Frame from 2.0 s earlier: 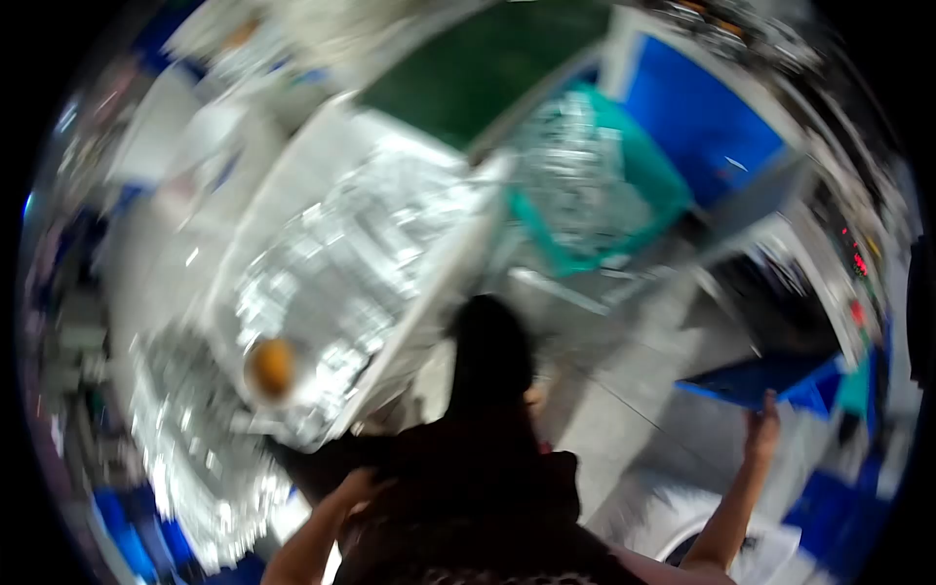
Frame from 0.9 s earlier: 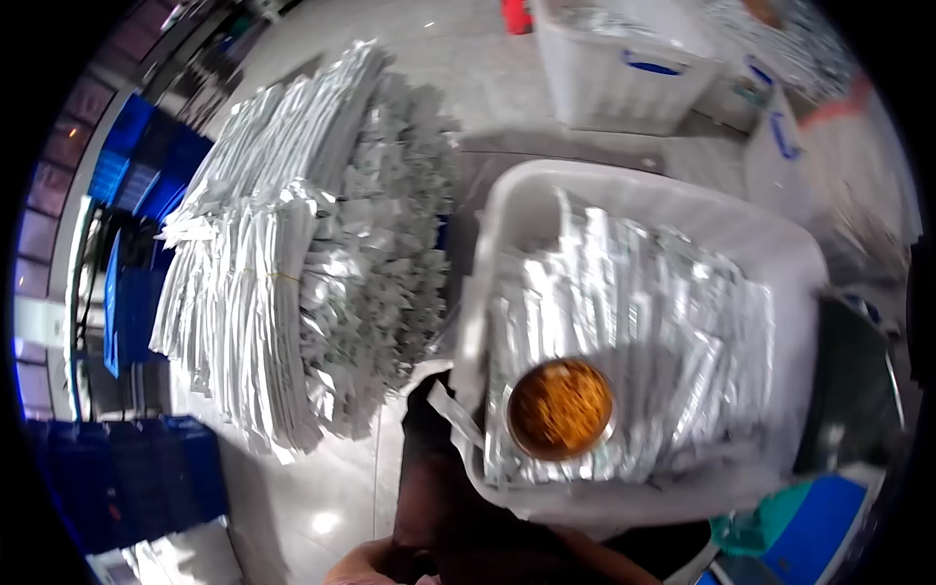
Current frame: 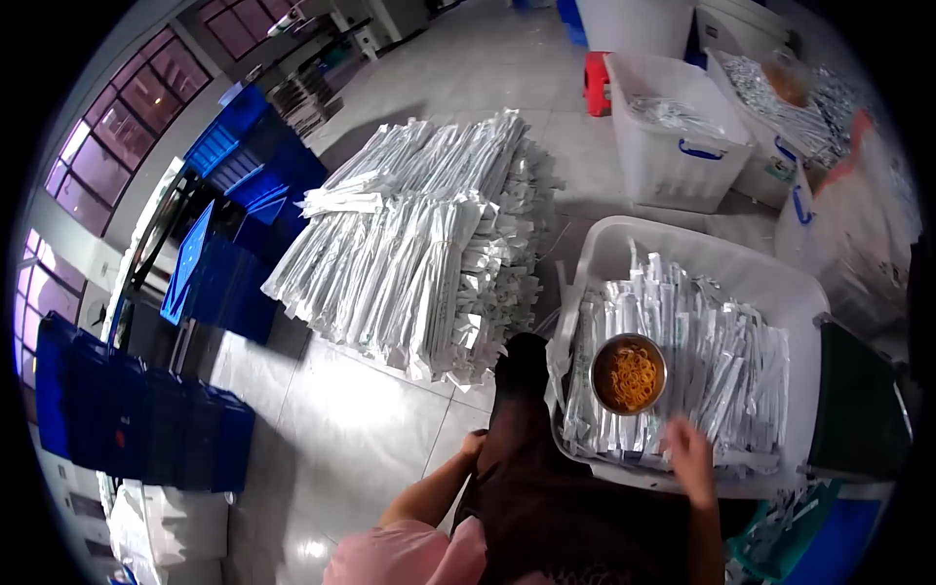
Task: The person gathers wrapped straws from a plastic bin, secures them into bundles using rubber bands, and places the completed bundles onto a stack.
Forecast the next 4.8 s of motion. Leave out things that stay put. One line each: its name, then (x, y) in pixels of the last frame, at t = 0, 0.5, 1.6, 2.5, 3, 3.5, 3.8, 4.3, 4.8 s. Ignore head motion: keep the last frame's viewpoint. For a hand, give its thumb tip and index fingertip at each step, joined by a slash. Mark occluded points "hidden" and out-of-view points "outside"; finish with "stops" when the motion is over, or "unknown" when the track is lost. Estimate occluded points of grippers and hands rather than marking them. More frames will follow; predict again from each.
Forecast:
metal bowl of rubber bands: (629, 374) (677, 395) (722, 426) stops
bundle of wrapped straws: hidden hidden (618, 366) (622, 378) (591, 373) (588, 400) (586, 405) (619, 413) (606, 385)
left hand: (493, 436)/(493, 434) (491, 406)/(488, 391) (622, 374)/(582, 358) (621, 374)/(618, 375) (606, 385)/(585, 369) (602, 392)/(599, 386) (595, 416)/(590, 408) (610, 425)/(617, 421) (607, 406)/(608, 390)
right hand: (661, 439)/(662, 437) (703, 403)/(706, 403) (637, 398)/(666, 381) (634, 393)/(642, 385) (636, 404)/(656, 387) (632, 411)/(663, 395) (632, 409)/(666, 392) (633, 391)/(647, 378) (633, 369)/(646, 373)

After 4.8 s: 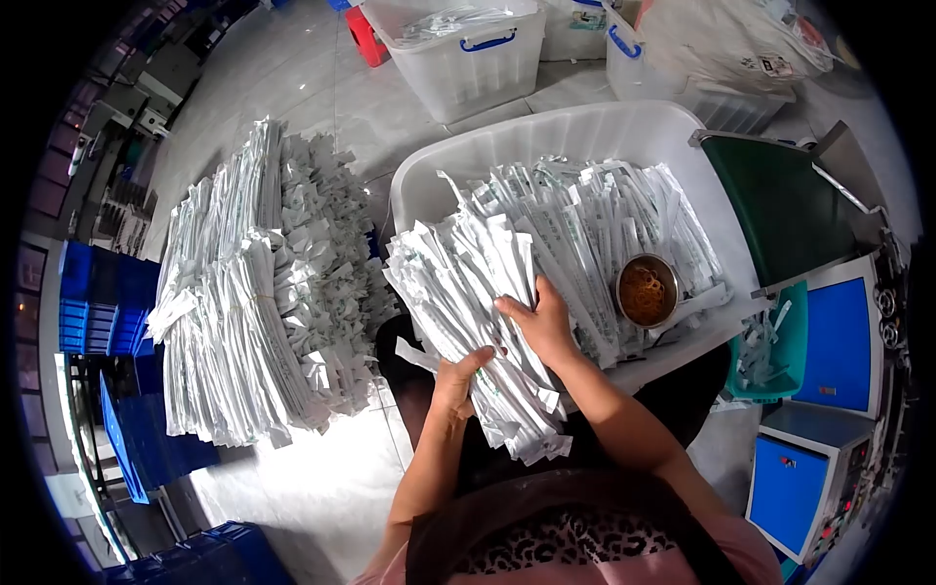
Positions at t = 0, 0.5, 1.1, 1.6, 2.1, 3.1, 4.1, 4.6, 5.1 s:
bundle of wrapped straws: (480, 333) (478, 326) (494, 342) (512, 337) (507, 353) (517, 343) (558, 342) (544, 326) (519, 364)
left hand: (492, 356)/(488, 334) (503, 345)/(498, 321) (489, 401)/(524, 363) (514, 346)/(540, 328) (510, 343)/(525, 329) (518, 303)/(521, 298) (572, 345)/(575, 313) (580, 340)/(573, 306) (519, 374)/(549, 355)
right hand: (498, 301)/(518, 294) (485, 297)/(505, 291) (490, 289)/(496, 242) (481, 268)/(501, 203) (488, 311)/(482, 254) (538, 417)/(558, 353) (636, 298)/(636, 296) (590, 309)/(596, 309) (611, 347)/(627, 351)

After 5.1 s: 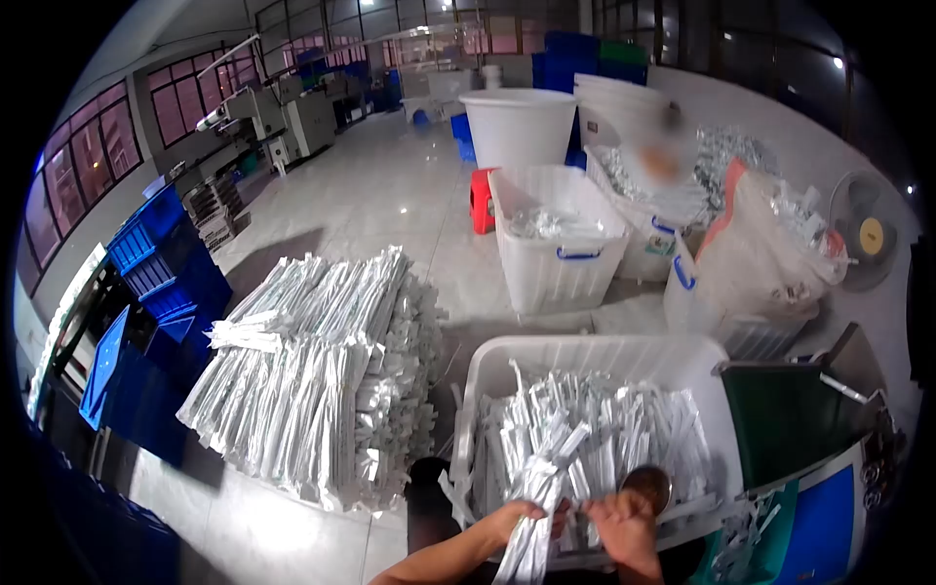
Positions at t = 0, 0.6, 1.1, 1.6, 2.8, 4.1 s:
bundle of wrapped straws: (537, 512) (586, 564) (574, 525) (358, 326) (347, 335) (347, 335)
left hand: (539, 514)/(561, 510) (607, 555)/(622, 545) (560, 576)/(568, 557) (339, 341)/(341, 309) (535, 477)/(500, 464) (526, 473)/(530, 460)
right hand: (609, 508)/(619, 510) (601, 523)/(595, 506) (577, 525)/(563, 504) (511, 478)/(509, 458) (531, 494)/(559, 474) (545, 483)/(546, 470)

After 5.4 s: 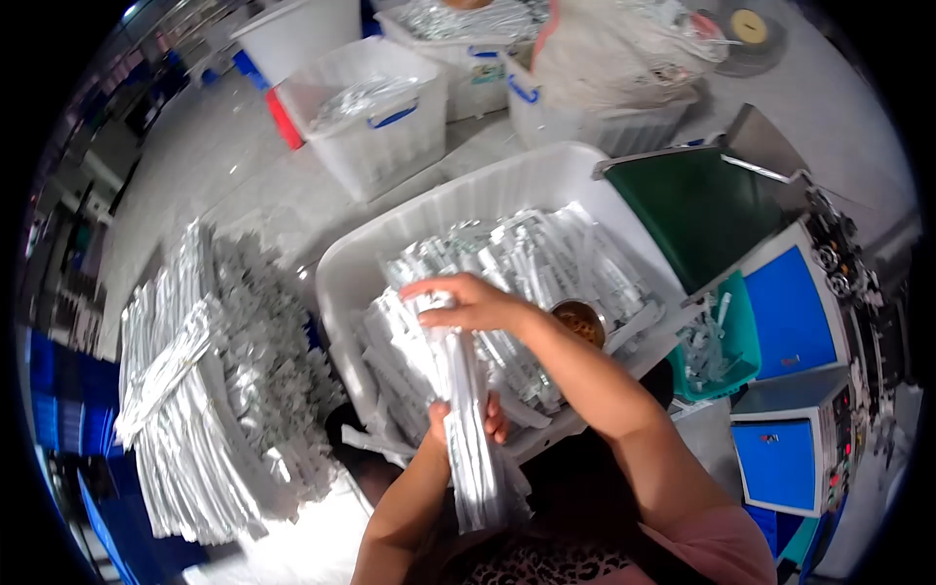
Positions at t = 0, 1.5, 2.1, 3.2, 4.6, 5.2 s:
bundle of wrapped straws: (461, 402) (480, 441) (479, 432) (474, 450) (424, 415) (117, 431)
left hand: (433, 408)/(493, 407) (465, 437)/(511, 419) (481, 439)/(494, 397) (479, 467)/(502, 421) (462, 503)/(439, 461) (128, 424)/(135, 453)
right hand: (424, 328)/(404, 292) (441, 387)/(434, 376) (560, 337)/(560, 338) (514, 345)/(508, 343) (403, 474)/(384, 441) (458, 387)/(457, 361)

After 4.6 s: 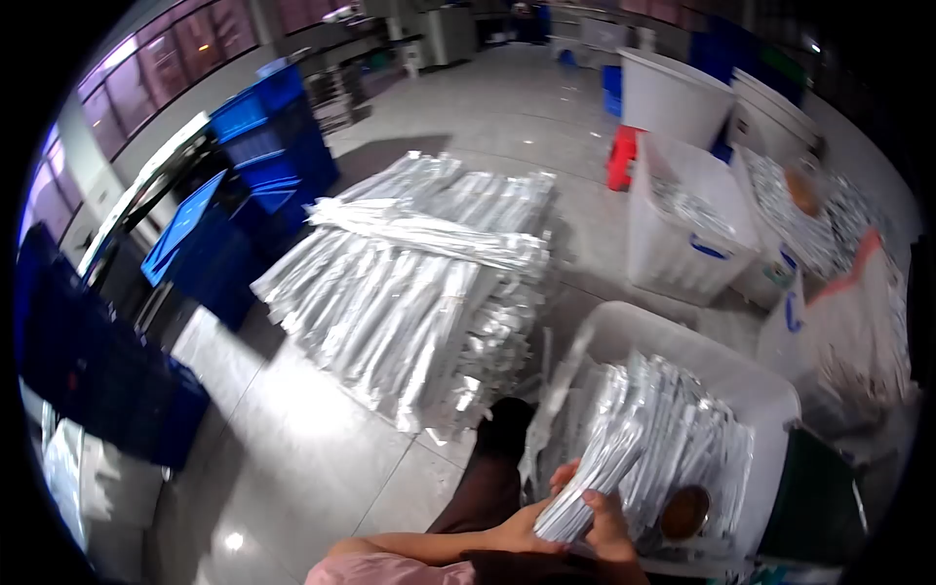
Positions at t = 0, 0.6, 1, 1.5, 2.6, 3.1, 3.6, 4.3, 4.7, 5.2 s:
bundle of wrapped straws: (597, 471) (348, 219) (367, 218) stops
bundle of wrapped straws: hidden hidden hidden (617, 456) (644, 449) (626, 482) (610, 512) (563, 495) (570, 494) (595, 498)
left hand: (564, 543)/(573, 506) (348, 217)/(321, 234) (365, 232)/(345, 213) (592, 489)/(595, 458) (649, 446)/(641, 449) (633, 486)/(652, 489) (628, 511)/(640, 502) (581, 469)/(591, 458) (589, 467)/(604, 459) (618, 472)/(633, 462)
right hand: (588, 496)/(579, 464) (624, 475)/(636, 459) (620, 468)/(637, 456) (629, 458)/(673, 456) (633, 475)/(651, 456) (684, 399)/(707, 378) (651, 444)/(646, 452) (591, 492)/(600, 488) (615, 495)/(618, 497) (615, 518)/(610, 532)

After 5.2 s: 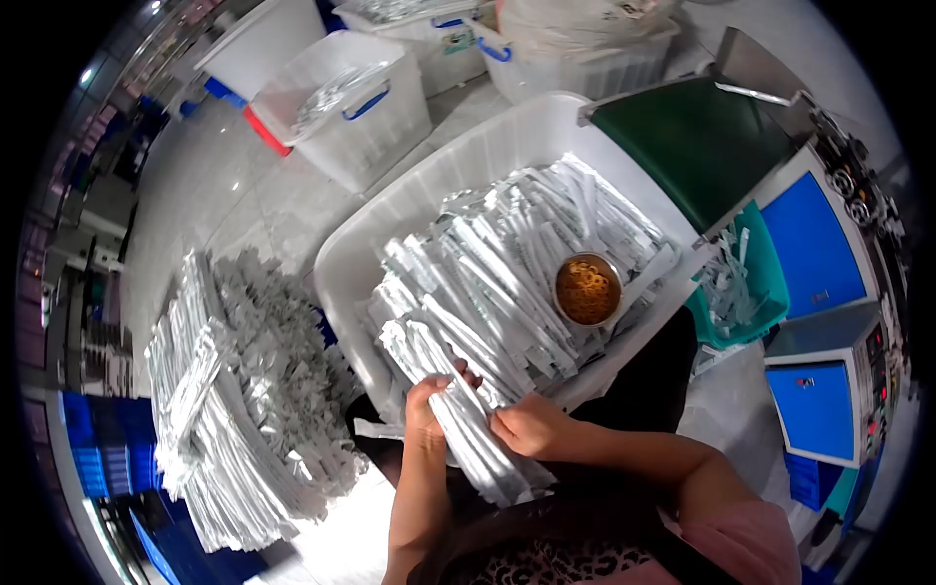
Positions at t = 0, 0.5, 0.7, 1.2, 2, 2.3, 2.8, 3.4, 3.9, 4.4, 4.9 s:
bundle of wrapped straws: (461, 412) (502, 402) (499, 402) (486, 401) (456, 431) (464, 442) (464, 421) (173, 418) (207, 384) stops
left hand: (438, 382)/(453, 347) (513, 395)/(526, 369) (507, 394)/(517, 365) (501, 389)/(506, 352) (445, 436)/(469, 404) (482, 451)/(494, 415) (495, 497)/(492, 466) (313, 511)/(282, 493) outside outside outside
right hand: (490, 412)/(508, 420) (549, 289)/(543, 286) (585, 306)/(585, 308) (541, 319)/(538, 315) (509, 380)/(503, 380) (430, 409)/(397, 370) (441, 431)/(419, 404) (187, 432)/(154, 428) (310, 458)/(283, 453) (435, 333)/(462, 286) (426, 355)/(438, 323)

